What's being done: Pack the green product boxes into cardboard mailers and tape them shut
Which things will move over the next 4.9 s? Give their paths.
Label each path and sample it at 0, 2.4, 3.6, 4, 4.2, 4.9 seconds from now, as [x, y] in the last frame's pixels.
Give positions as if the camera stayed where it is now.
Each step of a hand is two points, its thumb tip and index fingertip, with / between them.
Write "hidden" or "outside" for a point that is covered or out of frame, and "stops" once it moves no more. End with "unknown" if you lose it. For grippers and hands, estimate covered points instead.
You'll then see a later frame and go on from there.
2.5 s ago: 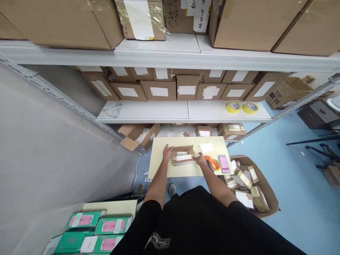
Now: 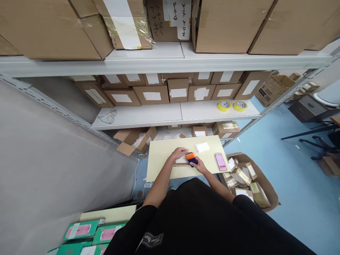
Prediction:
small cardboard mailer box: [182, 159] [182, 160] [172, 158] [171, 163] [173, 161] [194, 163]
orange and blue tape dispenser: [192, 158] [181, 159] [189, 156] [173, 161] [175, 160] [209, 166]
left hand: [188, 152]/[189, 152] [172, 156]/[170, 158] [167, 157]/[166, 159] [165, 156]/[166, 155] [166, 155]/[165, 153] [189, 156]/[188, 153]
right hand: [191, 163]/[192, 161] [179, 161]/[185, 159] [187, 157]/[194, 158] [170, 161]/[176, 157] [174, 161]/[180, 158] [206, 164]/[213, 164]

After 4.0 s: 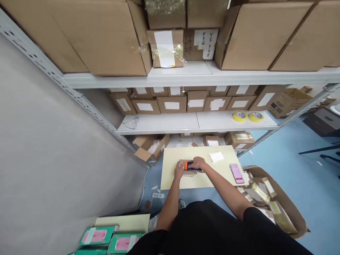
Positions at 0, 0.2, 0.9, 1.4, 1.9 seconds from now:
small cardboard mailer box: [188, 169] [189, 167] [210, 171] [206, 168] [193, 168]
orange and blue tape dispenser: [191, 166] [194, 166] [227, 174] [230, 172] [194, 167]
left hand: [182, 161]/[181, 160] [183, 161]/[180, 159] [206, 164]/[203, 160] [201, 162]/[198, 160] [185, 163]/[184, 164]
right hand: [188, 167]/[193, 164] [192, 167]/[197, 165] [225, 172]/[231, 173] [229, 172]/[235, 173] [196, 167]/[198, 164]

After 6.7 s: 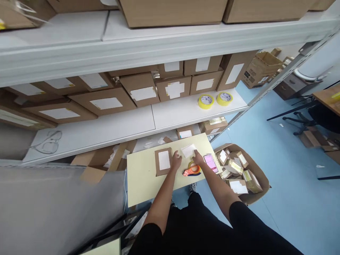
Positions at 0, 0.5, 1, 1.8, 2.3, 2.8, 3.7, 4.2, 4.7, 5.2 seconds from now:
white shipping label: hidden hidden hidden hidden [183, 160] [190, 163] [158, 163] [167, 161] [169, 168] [153, 173]
left hand: [180, 157]/[177, 152] [186, 153]/[183, 150] [190, 150]/[190, 151] [190, 142]/[188, 140] [193, 151]/[188, 153] [190, 150]/[186, 146] [165, 168]/[162, 164] [172, 166]/[163, 160] [170, 170]/[171, 167] [150, 170]/[154, 168]
right hand: [194, 158]/[194, 151] [193, 161]/[189, 153] [197, 148]/[195, 147] [194, 149]/[192, 151] [203, 147]/[201, 147] [201, 153]/[200, 149] [175, 169]/[175, 169] [178, 168]/[179, 169] [176, 171]/[176, 171] [153, 172]/[157, 171]

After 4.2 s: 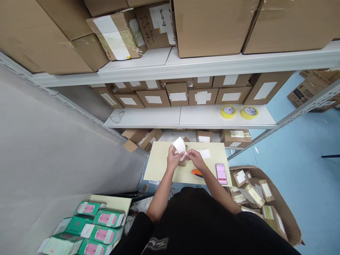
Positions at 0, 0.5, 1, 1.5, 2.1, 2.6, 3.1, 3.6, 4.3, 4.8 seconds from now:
white shipping label: [180, 147] [181, 153] [181, 154] [149, 148] [143, 156] [183, 150] [185, 156] [183, 157] [188, 157] [182, 153]
label backing paper: hidden hidden [170, 152] [156, 148] [136, 143] hidden hidden hidden hidden hidden
left hand: [182, 151]/[177, 146] [180, 153]/[181, 153] [166, 149]/[169, 150] [118, 151]/[125, 152] [110, 158]/[116, 158] [161, 158]/[161, 155] [174, 159]/[171, 158] [176, 161]/[175, 159] [179, 163]/[181, 155] [170, 155]/[167, 150]
right hand: [186, 154]/[186, 155] [184, 155]/[184, 156] [167, 150]/[171, 152] [157, 146]/[161, 145] [134, 142]/[137, 142] [162, 153]/[166, 154] [178, 159]/[180, 160] [183, 164]/[187, 160] [182, 164]/[185, 161] [174, 160]/[177, 158]

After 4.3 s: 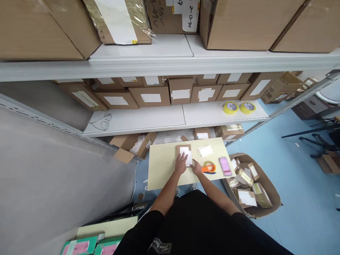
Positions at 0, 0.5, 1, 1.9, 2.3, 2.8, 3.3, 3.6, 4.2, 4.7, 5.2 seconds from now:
small cardboard mailer box: [184, 155] [176, 155] [181, 151] [244, 163] [246, 163] [246, 163] [246, 163] [246, 163] [246, 163] [246, 163] hidden
orange and blue tape dispenser: [209, 168] [209, 168] [209, 168] [209, 168] [209, 168] [209, 168] [209, 168] [209, 168] [210, 169] [215, 162] [210, 156]
white shipping label: [185, 155] [179, 153] [181, 149] [246, 159] [245, 163] [245, 163] [245, 163] [245, 163] [245, 163] [245, 163] hidden
left hand: [187, 164]/[187, 156] [176, 158]/[171, 154] [179, 158]/[176, 151] [271, 160]/[262, 154] [264, 147]/[260, 144] [252, 146]/[250, 141] [201, 148]/[199, 140] [192, 156]/[190, 150] [192, 184]/[189, 178] [197, 179]/[196, 174] [194, 158]/[194, 155]
right hand: [190, 165]/[192, 161] [183, 162]/[184, 160] [183, 161]/[185, 161] [279, 173]/[273, 172] [294, 169]/[290, 166] [263, 154]/[259, 148] [218, 152]/[218, 144] [211, 158]/[211, 150] [208, 174]/[209, 172] [214, 167]/[215, 165] [210, 163]/[211, 155]

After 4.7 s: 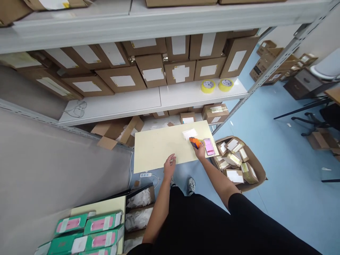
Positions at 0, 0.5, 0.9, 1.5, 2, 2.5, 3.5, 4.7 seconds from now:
orange and blue tape dispenser: [195, 143] [184, 135] [177, 134] [176, 127] [187, 111] [187, 93] [186, 95] hidden
left hand: [175, 158]/[174, 154] [165, 137]/[167, 134] [165, 130]/[167, 129] [164, 120]/[165, 122] [169, 111]/[163, 103] [166, 118]/[163, 111] [129, 169]/[123, 164] outside
right hand: [194, 147]/[196, 146] [184, 141]/[186, 134] [175, 141]/[178, 134] [175, 131]/[180, 127] [189, 116]/[191, 110] [186, 96]/[187, 93] [141, 158]/[134, 156] outside

